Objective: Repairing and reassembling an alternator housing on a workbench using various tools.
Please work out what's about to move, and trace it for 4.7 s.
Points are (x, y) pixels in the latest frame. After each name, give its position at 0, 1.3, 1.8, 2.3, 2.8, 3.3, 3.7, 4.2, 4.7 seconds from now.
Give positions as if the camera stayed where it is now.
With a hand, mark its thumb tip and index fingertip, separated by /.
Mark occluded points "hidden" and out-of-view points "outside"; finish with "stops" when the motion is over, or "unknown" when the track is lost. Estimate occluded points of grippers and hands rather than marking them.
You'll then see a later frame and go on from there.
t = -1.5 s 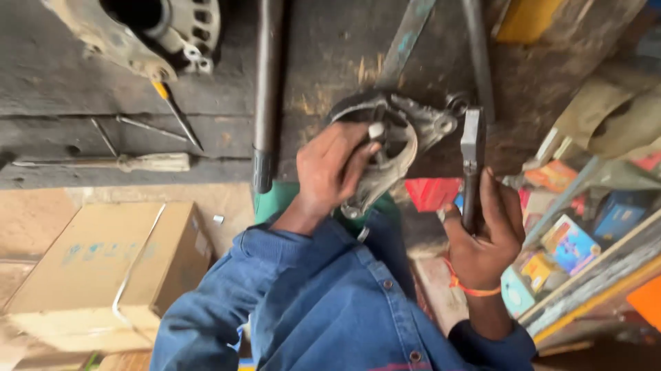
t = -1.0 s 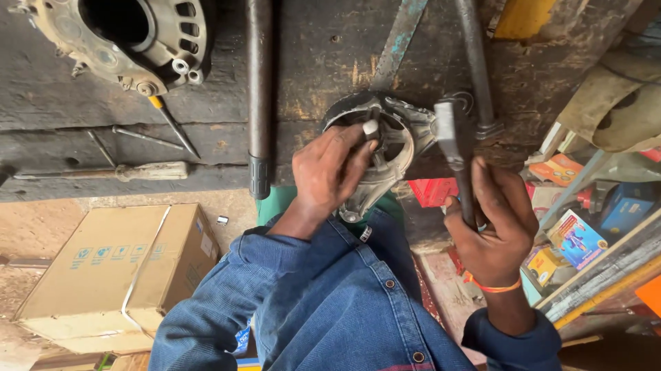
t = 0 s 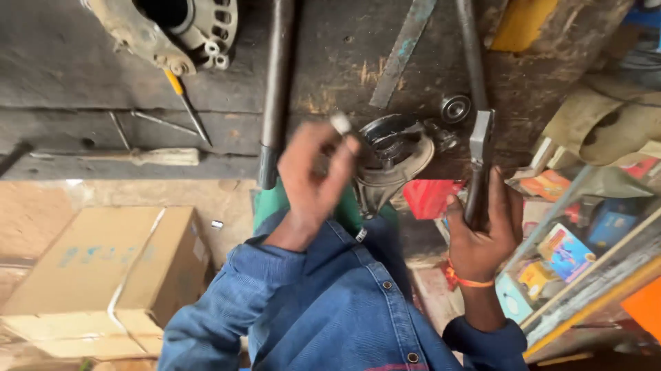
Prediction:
triangular aluminium alternator end housing: (390, 155) (366, 217) (323, 262) (271, 270) (259, 271) (244, 286) (240, 294) (301, 281) (350, 232)
dark steel pliers: (479, 165) (349, 44) stops
short flat steel punch: (348, 135) (322, 87) stops
small ball bearing: (455, 108) (455, 108) (455, 108) (423, 136) (295, 314) (261, 290) (259, 282) (314, 255) (346, 221)
left hand: (355, 142)/(345, 123) (326, 222)/(321, 189) (280, 261)/(297, 225) (220, 266)/(259, 225) (229, 283)/(257, 227) (215, 301)/(240, 243) (239, 280)/(245, 240) (293, 278)/(279, 230) (334, 243)/(322, 220)
right hand: (452, 198)/(494, 167) (414, 251)/(436, 186) (412, 230)/(412, 191) (409, 155)/(417, 126) (272, 368)/(259, 321) (248, 331)/(216, 310) (254, 312)/(228, 295) (312, 278)/(333, 221) (354, 231)/(368, 205)

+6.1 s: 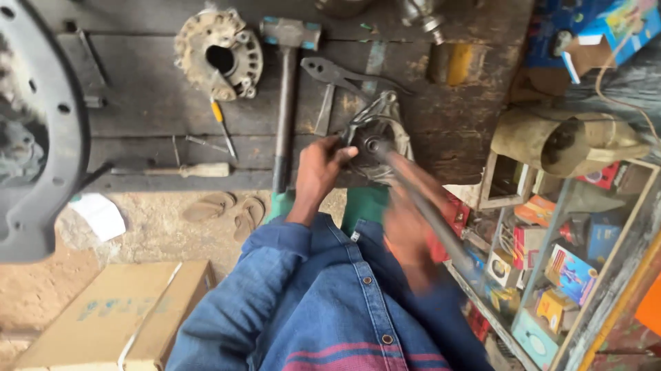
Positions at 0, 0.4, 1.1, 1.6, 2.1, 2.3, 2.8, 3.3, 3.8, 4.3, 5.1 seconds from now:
triangular aluminium alternator end housing: (377, 141) (376, 139) (376, 141) (376, 153) (377, 167) (373, 170) (373, 173) (382, 177) (403, 174) (424, 184) (401, 170)
small ball bearing: (373, 144) (371, 139) (367, 142) (369, 152) (370, 165) (367, 169) (366, 172) (380, 171) (399, 178) stops
long steel chisel: (429, 211) (471, 222) (463, 101) (480, 102) stops
left hand: (349, 145)/(334, 136) (351, 140)/(335, 135) (363, 134)/(340, 129) (359, 140)/(359, 134) (366, 144)/(361, 144) (362, 147)/(358, 143) (361, 149)/(356, 140) (364, 150)/(363, 136) (393, 175)/(381, 154) (412, 169)/(426, 105) (383, 157)/(375, 122)
right hand: (390, 177)/(404, 170) (413, 173)/(430, 174) (455, 128)/(473, 121) (402, 164)/(410, 129) (392, 180)/(382, 148) (391, 183)/(381, 152) (390, 185)/(379, 159) (395, 227)/(380, 186) (410, 189)/(422, 168) (411, 243)/(434, 183) (396, 203)/(453, 167)

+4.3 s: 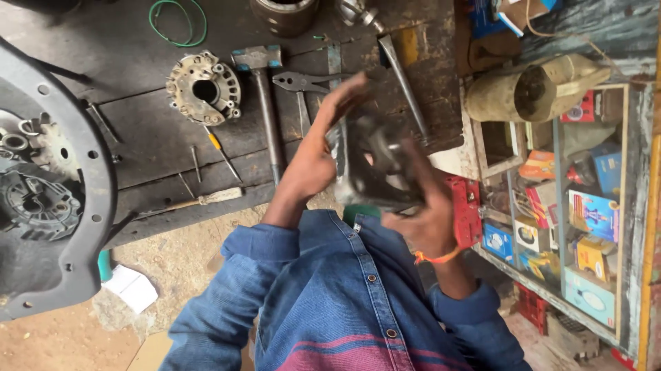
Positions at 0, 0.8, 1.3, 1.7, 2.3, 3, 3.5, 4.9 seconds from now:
triangular aluminium alternator end housing: (374, 160) (357, 155) (357, 151) (352, 141) (347, 133) (378, 156) (373, 164) (369, 167)
small ball bearing: (361, 162) (358, 158) (354, 147) (352, 140) (347, 132) (371, 152) (363, 159) (363, 161)
left hand: (362, 150)/(353, 94) (336, 147)/(329, 122) (328, 134)/(315, 110) (334, 122)/(321, 107) (330, 135)/(312, 117) (365, 158)/(350, 117) (356, 159)/(342, 132) (353, 164)/(343, 143)
right hand: (376, 214)/(387, 159) (363, 185)/(392, 140) (356, 196)/(397, 135) (352, 185)/(394, 126) (351, 176)/(389, 120) (415, 178)/(366, 176) (372, 158)/(378, 134) (375, 163)/(379, 142)

